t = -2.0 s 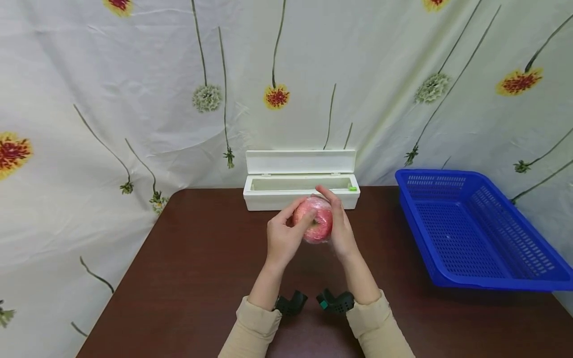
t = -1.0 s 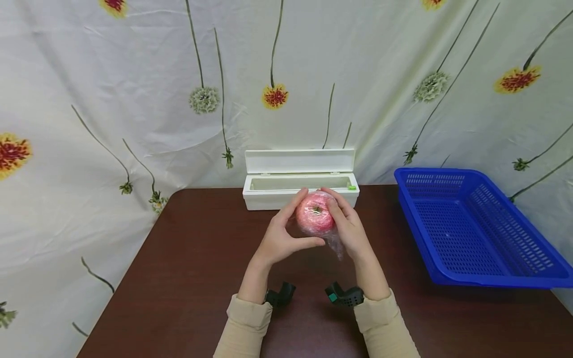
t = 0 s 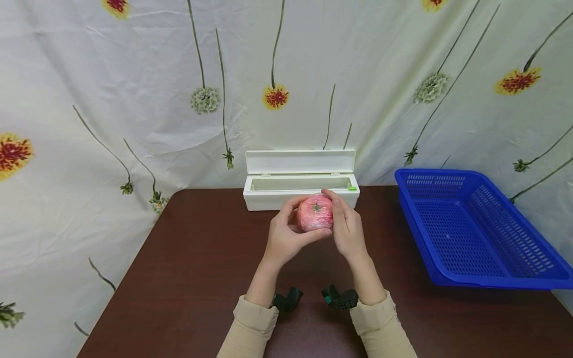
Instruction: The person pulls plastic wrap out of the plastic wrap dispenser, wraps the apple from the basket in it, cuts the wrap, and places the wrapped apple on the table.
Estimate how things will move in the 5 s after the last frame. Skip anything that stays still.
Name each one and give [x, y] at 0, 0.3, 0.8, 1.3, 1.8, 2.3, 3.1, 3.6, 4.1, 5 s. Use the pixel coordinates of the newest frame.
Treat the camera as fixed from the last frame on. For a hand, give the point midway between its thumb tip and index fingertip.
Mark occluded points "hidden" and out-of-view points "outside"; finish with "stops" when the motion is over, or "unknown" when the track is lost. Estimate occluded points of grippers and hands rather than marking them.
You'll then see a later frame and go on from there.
red apple in plastic wrap: [316, 215] [318, 216] [320, 217] [320, 214] [322, 213] [321, 217] [318, 223] [324, 223] [326, 223] [320, 216]
right hand: [316, 195] [320, 195] [326, 195] [328, 192] [329, 191] [324, 194] [314, 196] [323, 196] [329, 194] [322, 191]

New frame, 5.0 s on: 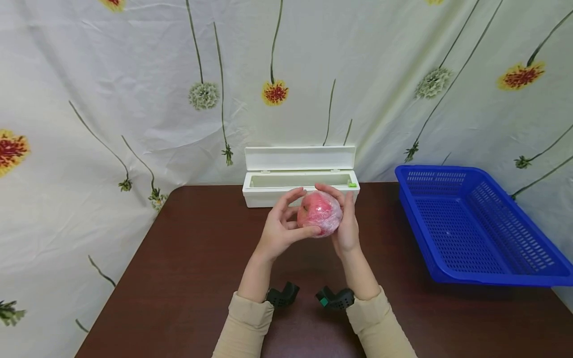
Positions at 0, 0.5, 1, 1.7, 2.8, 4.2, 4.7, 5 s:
left hand: [300, 207] [285, 200] [288, 201] [298, 211] [295, 213] [285, 210] stops
right hand: [322, 188] [315, 195] [313, 203] [308, 208] [312, 204] [312, 209] stops

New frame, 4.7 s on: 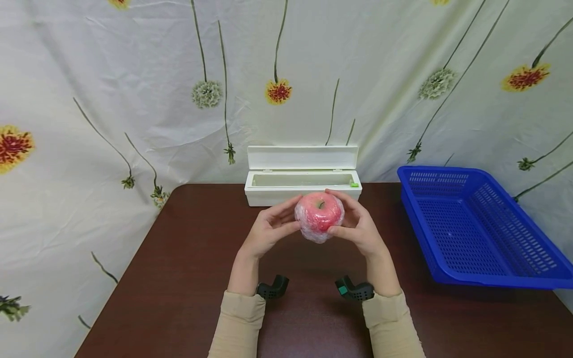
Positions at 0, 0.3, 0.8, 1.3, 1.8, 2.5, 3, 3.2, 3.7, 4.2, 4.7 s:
red apple in plastic wrap: [319, 215] [319, 213] [316, 213] [314, 216] [312, 220] [311, 227] [309, 231] stops
left hand: [290, 211] [287, 210] [293, 214] [294, 215] [292, 219] [290, 225] [289, 229] stops
right hand: [316, 210] [315, 209] [312, 212] [312, 215] [309, 219] [307, 225] [305, 229] stops

